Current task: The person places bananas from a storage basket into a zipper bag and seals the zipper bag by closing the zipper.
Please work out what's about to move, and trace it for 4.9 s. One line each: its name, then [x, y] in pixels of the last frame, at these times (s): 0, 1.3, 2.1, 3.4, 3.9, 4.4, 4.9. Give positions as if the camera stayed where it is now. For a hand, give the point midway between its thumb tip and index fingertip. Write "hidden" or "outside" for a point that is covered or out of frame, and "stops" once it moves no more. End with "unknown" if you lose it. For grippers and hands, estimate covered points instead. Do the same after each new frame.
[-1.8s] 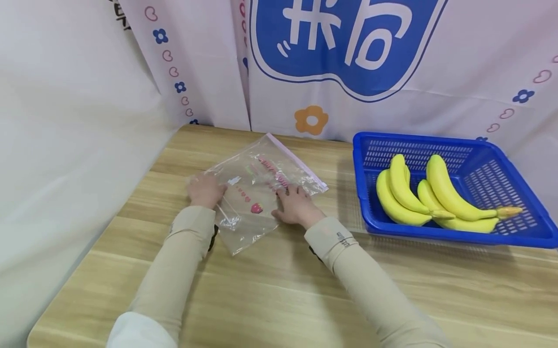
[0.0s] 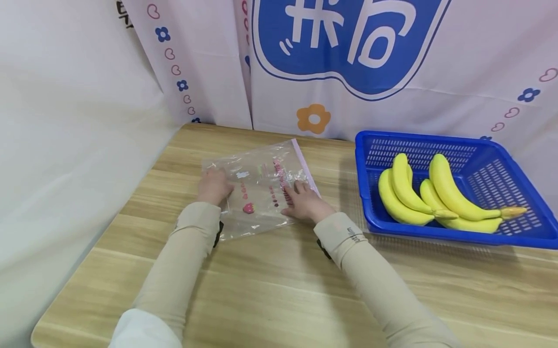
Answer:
clear zipper bag with pink seal: [260, 190] [263, 193] [263, 192] [263, 191] [263, 189] [262, 187] [261, 179]
left hand: [221, 185] [229, 183] [230, 178] [227, 179] [229, 180] [228, 176] [251, 149]
right hand: [275, 197] [277, 198] [274, 198] [308, 195] [303, 190] [299, 186] [292, 167]

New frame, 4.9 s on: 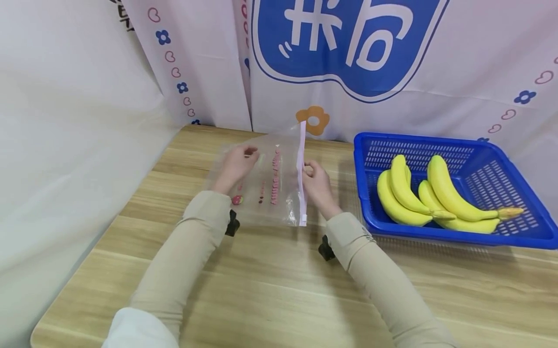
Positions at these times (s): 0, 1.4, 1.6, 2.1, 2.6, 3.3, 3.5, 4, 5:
clear zipper bag with pink seal: [261, 180] [260, 173] [265, 170] [283, 150] [300, 145] [304, 154] [305, 155] [307, 152] [282, 138]
left hand: [250, 151] [274, 145] [276, 140] [263, 130] [262, 117] [257, 114] [258, 109] [272, 110] [254, 95]
right hand: [291, 168] [290, 161] [289, 150] [311, 132] [327, 119] [341, 120] [339, 124] [332, 128] [407, 148]

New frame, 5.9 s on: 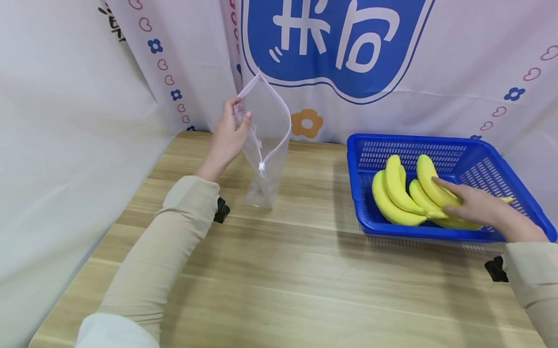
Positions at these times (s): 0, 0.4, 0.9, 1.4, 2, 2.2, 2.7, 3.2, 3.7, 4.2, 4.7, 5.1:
clear zipper bag with pink seal: [266, 143] [265, 143] [265, 143] [267, 142] [268, 143] [269, 143] [273, 144] [271, 151] [276, 160] [284, 162] stops
bunch of yellow bananas: [443, 197] [442, 191] [445, 190] [448, 173] [428, 135] [409, 117] [351, 95] [317, 115] [316, 132] [320, 147] [316, 154] [312, 159]
left hand: [239, 105] [239, 105] [238, 102] [243, 110] [245, 110] [248, 110] [253, 111] [256, 119] [260, 114] [273, 116] stops
right hand: [428, 193] [435, 197] [443, 194] [446, 178] [423, 142] [403, 126] [349, 105] [314, 121] [314, 135] [312, 136] [312, 148] [303, 152]

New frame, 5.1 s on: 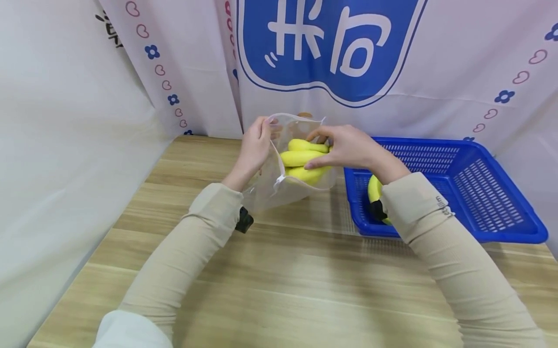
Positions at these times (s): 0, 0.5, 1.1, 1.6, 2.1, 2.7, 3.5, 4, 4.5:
clear zipper bag with pink seal: [284, 164] [284, 165] [287, 163] [276, 160] [268, 155] stops
bunch of yellow bananas: [306, 161] [297, 165] [287, 173] [271, 171] [260, 169] stops
bunch of yellow bananas: [377, 194] [377, 194] [377, 194] [377, 194] [377, 194] [388, 191] [388, 185] [393, 177] [395, 149]
left hand: [267, 121] [265, 120] [263, 117] [246, 115] [231, 114] [224, 116] [228, 116] stops
right hand: [299, 154] [300, 152] [296, 142] [344, 148] [377, 171] [380, 195] [383, 193] [389, 189] [396, 158]

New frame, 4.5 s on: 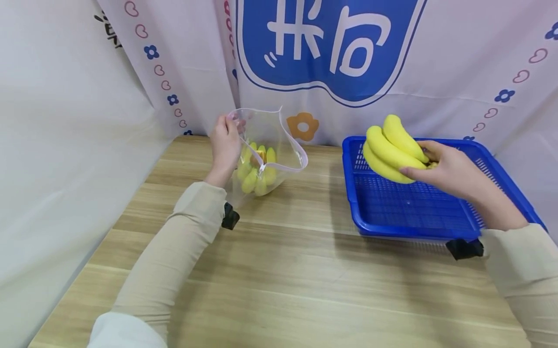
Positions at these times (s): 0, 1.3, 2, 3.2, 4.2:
clear zipper bag with pink seal: [264, 157] [264, 166] [272, 168] [277, 166] [280, 157]
bunch of yellow bananas: [257, 168] [257, 174] [256, 177] [263, 185] [272, 180]
bunch of yellow bananas: [395, 151] [302, 138] [292, 145] [285, 153] [281, 146]
left hand: [228, 117] [234, 118] [241, 119] [249, 116] [238, 113]
right hand: [396, 158] [313, 136] [294, 142] [286, 131] [311, 130]

